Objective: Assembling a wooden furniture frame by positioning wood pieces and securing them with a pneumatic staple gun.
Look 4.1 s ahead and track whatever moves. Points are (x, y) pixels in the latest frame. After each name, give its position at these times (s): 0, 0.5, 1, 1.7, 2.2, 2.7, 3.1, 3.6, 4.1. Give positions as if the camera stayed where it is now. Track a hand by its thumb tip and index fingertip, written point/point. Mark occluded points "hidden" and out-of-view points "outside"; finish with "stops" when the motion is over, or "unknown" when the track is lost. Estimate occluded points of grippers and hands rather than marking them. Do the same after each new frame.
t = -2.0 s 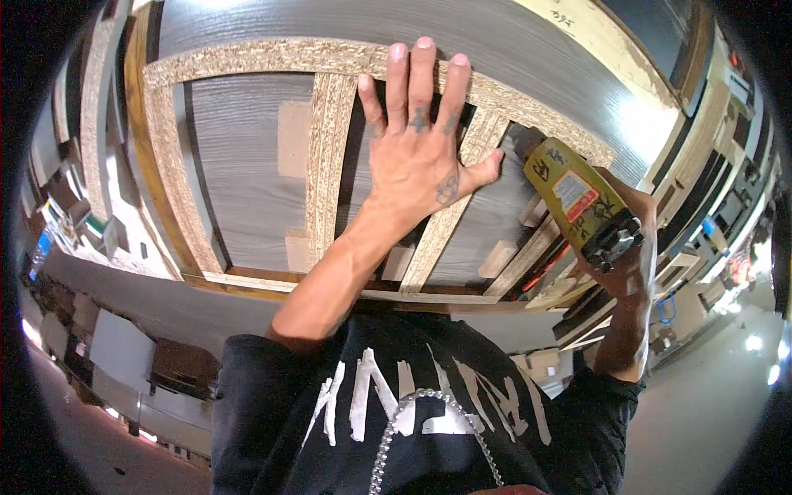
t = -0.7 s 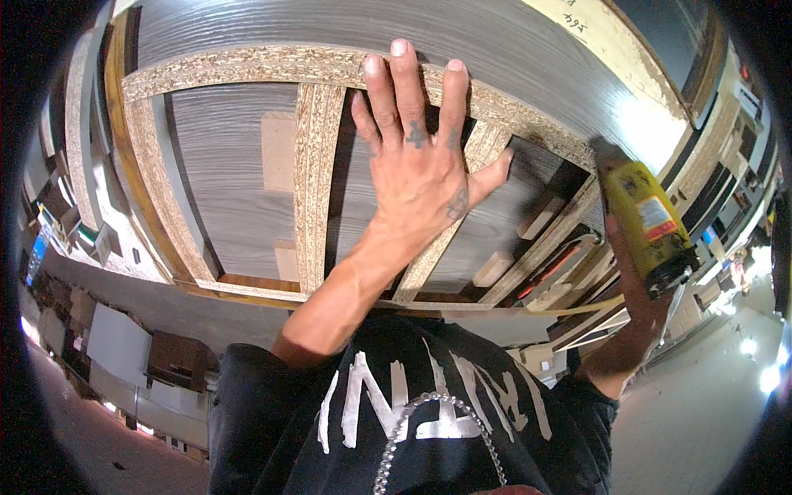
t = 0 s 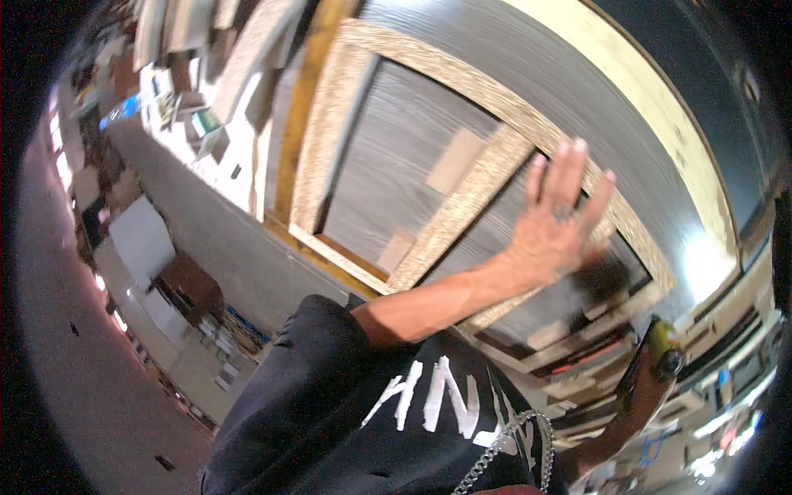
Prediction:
particleboard ladder frame: (501, 223) (501, 223) (508, 235) (505, 224) (517, 237) (513, 235) (519, 231) (509, 224) hidden
yellow pneumatic staple gun: (656, 353) (659, 341) (651, 345) (669, 342) (654, 347) (660, 351) (661, 350) (641, 297) (635, 292)
left hand: (603, 246)/(609, 175) (614, 247)/(630, 179) (504, 103)/(506, 87) (482, 78)/(482, 66) (591, 255)/(582, 195) (578, 244)/(620, 190) (579, 249)/(619, 196) (579, 251)/(612, 188) unknown
right hand: (647, 347)/(663, 336) (643, 340)/(663, 327) (633, 341)/(645, 338) (647, 341)/(658, 343) (636, 342)/(647, 345) (639, 350)/(655, 349) (640, 350)/(654, 341) (635, 317)/(653, 270) (634, 316)/(651, 272)

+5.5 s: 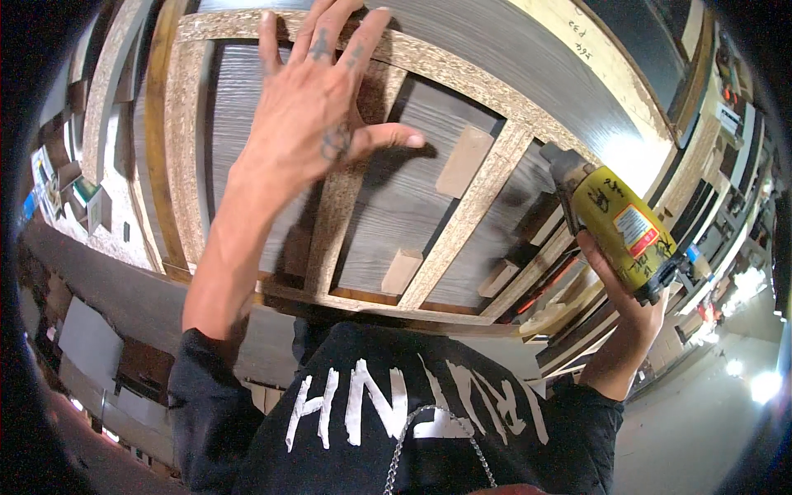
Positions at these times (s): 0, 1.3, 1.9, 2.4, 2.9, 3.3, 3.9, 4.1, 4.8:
particleboard ladder frame: (406, 192) (366, 175) (385, 178) (372, 166) (372, 167) (383, 172) (369, 174) (369, 171) (364, 176)
yellow pneumatic staple gun: (621, 225) (552, 151) (562, 186) (489, 154) (478, 141) (499, 137) (471, 137) (474, 136) (460, 125)
left hand: (411, 119)/(383, 13) (392, 138)/(370, 31) (395, 133)/(366, 33) (400, 128)/(370, 32) (401, 130)/(369, 33) (402, 128)/(368, 32) (393, 130)/(367, 36) (396, 127)/(369, 36) (395, 138)/(370, 36)
right hand: (583, 244)/(607, 215) (530, 169)/(540, 111) (548, 189)/(559, 140) (488, 157)/(490, 108) (480, 144)/(484, 98) (494, 172)/(502, 103) (470, 177)/(480, 103) (473, 178)/(481, 105) (449, 132)/(474, 104)

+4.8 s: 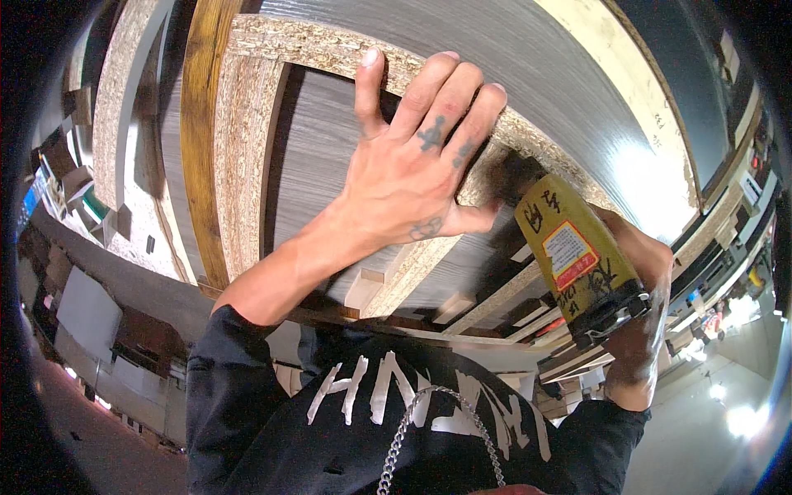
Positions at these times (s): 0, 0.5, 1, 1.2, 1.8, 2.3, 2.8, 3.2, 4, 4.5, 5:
particleboard ladder frame: (468, 260) (467, 259) (466, 260) (470, 260) (461, 273) (446, 214) (455, 219) (468, 246) (517, 474) (506, 472) (466, 264)
yellow pneumatic staple gun: (574, 254) (572, 253) (563, 254) (567, 250) (547, 237) (629, 277) (624, 293) stops
left hand: (486, 205)/(492, 101) (496, 216)/(496, 99) (492, 201)/(489, 103) (489, 202)/(489, 101) (496, 203)/(489, 91) (255, 214)/(206, 197) (249, 196)/(217, 192) (243, 203)/(228, 200) unknown
right hand: (567, 262)/(575, 210) (564, 273)/(580, 236) (551, 273)/(574, 217) (551, 277)/(566, 220) (541, 296)/(571, 228) (613, 276)/(633, 268) (531, 290)/(548, 288) (565, 294)/(556, 287) (614, 412)/(637, 402) (602, 438)/(619, 426) (585, 326)/(617, 287)

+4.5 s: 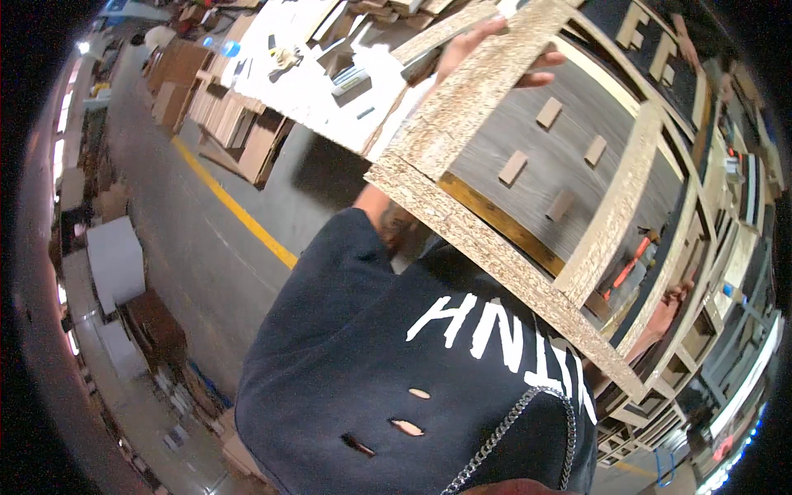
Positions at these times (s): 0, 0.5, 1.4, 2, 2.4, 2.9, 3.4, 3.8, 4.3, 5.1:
particleboard ladder frame: (637, 235) (561, 167) (556, 165) (558, 165) (561, 162) (558, 167) (561, 169) (563, 167) (566, 173) (595, 184)
left hand: (496, 22)/(539, 29) (466, 78)/(452, 81) (463, 108)/(452, 94) (462, 107)/(454, 87) (466, 102)/(455, 81) (466, 112)/(450, 86) (469, 115)/(445, 84) (472, 117)/(449, 86) (418, 138)/(410, 123) (399, 143)/(396, 134)
right hand: (703, 311)/(707, 280) (643, 226)/(655, 214) (613, 231)/(623, 244) (610, 233)/(621, 246) (616, 228)/(624, 239) (614, 233)/(623, 244) (620, 224)/(628, 244) (618, 225)/(628, 239) (600, 260)/(612, 273) (613, 268)/(620, 280)

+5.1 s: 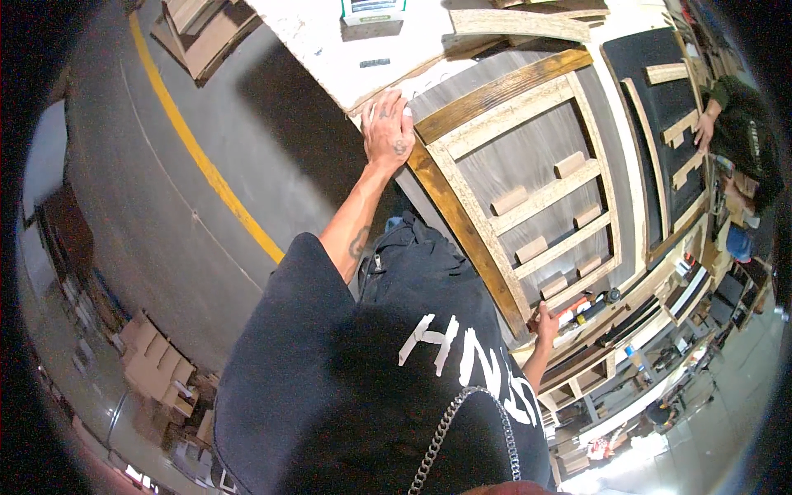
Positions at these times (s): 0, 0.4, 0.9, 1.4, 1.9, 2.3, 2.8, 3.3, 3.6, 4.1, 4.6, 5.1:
particleboard ladder frame: (557, 223) (556, 225) (552, 224) (551, 223) (552, 229) (544, 227) (541, 227) (535, 209) (526, 195) (527, 182) (521, 173) (516, 175)
left hand: (406, 114)/(406, 100) (405, 116)/(404, 101) (526, 123)/(497, 79) (523, 124)/(503, 82) (523, 153)/(513, 116) (455, 175)/(450, 142) (484, 149)/(476, 108) (487, 123)/(488, 83) (484, 116)/(488, 86) (507, 105)/(496, 59) (510, 82)/(489, 45) (504, 82)/(487, 45)
right hand: (540, 302)/(540, 312) (545, 297)/(550, 309) (552, 292)/(550, 310) (550, 295)/(553, 308) (547, 299)/(549, 312) (541, 302)/(543, 315) (550, 301)/(552, 308) (558, 283)/(557, 293) (551, 278)/(555, 291) (558, 288)/(553, 291) (557, 278)/(550, 296) (552, 280)/(543, 295)

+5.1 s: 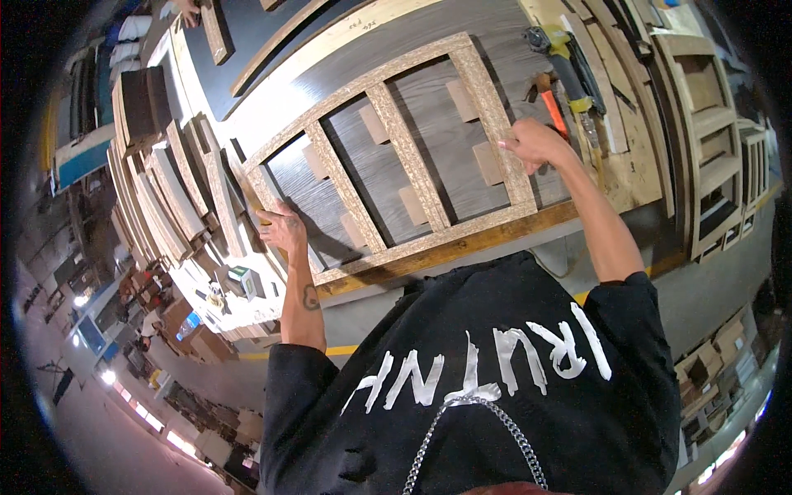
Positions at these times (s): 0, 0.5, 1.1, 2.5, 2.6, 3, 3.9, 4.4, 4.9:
right hand: (501, 142)/(526, 155) (506, 139)/(530, 152) (511, 136)/(531, 139) (520, 128)/(533, 127) (519, 128)/(532, 128) (518, 128)/(533, 129) (562, 74)/(567, 62) (537, 101)/(542, 88) (467, 233)/(461, 212)

